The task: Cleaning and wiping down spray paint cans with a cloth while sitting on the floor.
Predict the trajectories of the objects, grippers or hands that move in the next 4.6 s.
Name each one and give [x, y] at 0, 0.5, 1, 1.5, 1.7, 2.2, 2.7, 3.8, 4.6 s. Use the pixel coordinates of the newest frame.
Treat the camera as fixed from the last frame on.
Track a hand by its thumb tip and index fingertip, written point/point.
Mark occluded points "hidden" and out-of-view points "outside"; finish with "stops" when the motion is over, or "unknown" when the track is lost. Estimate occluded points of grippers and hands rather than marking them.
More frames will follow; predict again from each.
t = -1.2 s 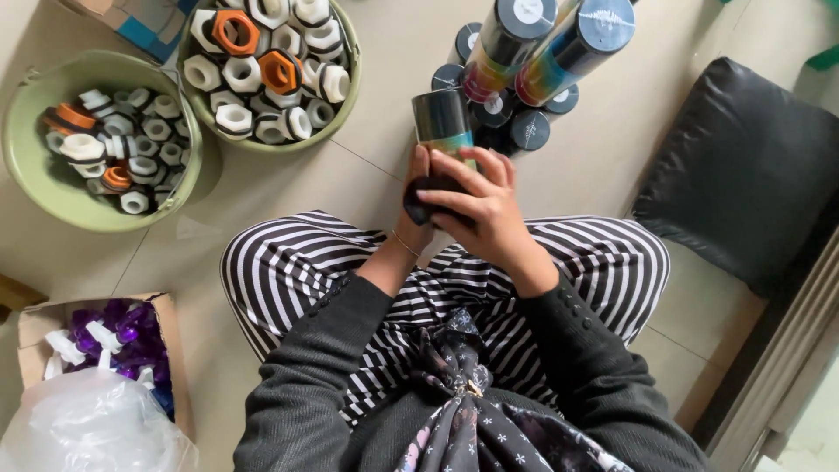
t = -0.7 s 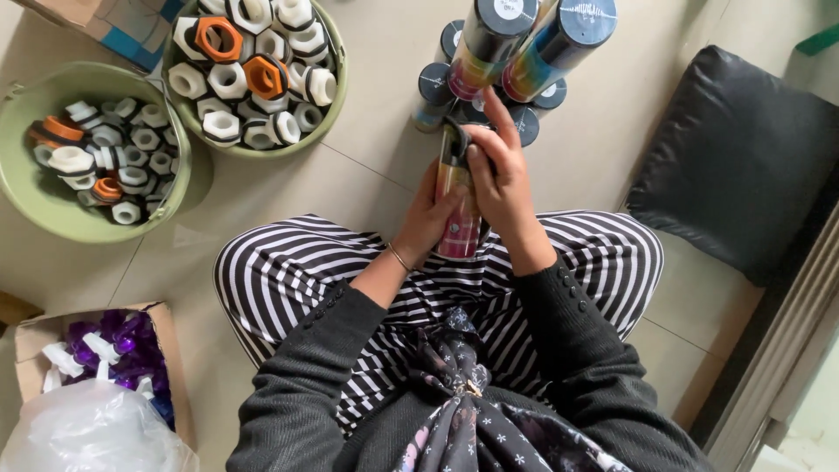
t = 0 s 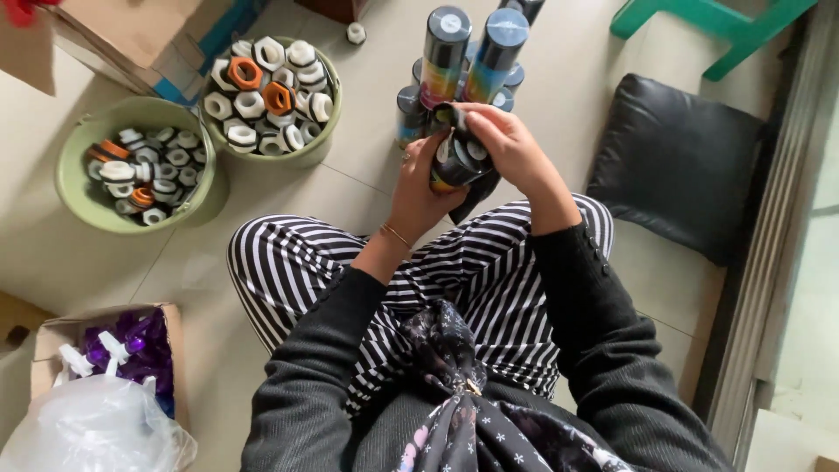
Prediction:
spray paint can with dark cap and rainbow label: [455, 161] [482, 157] [483, 113] [394, 67] [389, 69] [400, 66] [438, 64] [503, 8] [507, 10]
dark wiping cloth: [475, 191] [491, 249] [495, 230] [406, 90] [403, 102] [423, 112] [457, 111] [480, 75] [481, 73]
spray paint can with dark cap and rainbow label: [443, 56] [443, 56] [443, 56] [443, 56] [443, 56] [443, 56] [443, 56] [443, 56] outside
left hand: [461, 191]/[445, 130] [527, 187]/[452, 106] [487, 138]/[428, 80] [373, 52]/[365, 40] [375, 52]/[366, 44] [381, 34]/[376, 41] [438, 73]/[414, 33] [456, 55]/outside outside
right hand: [471, 118]/[452, 111] [538, 157]/[499, 129] [528, 132]/[501, 131] [398, 110]/[384, 72] [399, 109]/[383, 93] [411, 125]/[410, 121] [431, 112]/[453, 68] [479, 43]/outside [483, 43]/outside

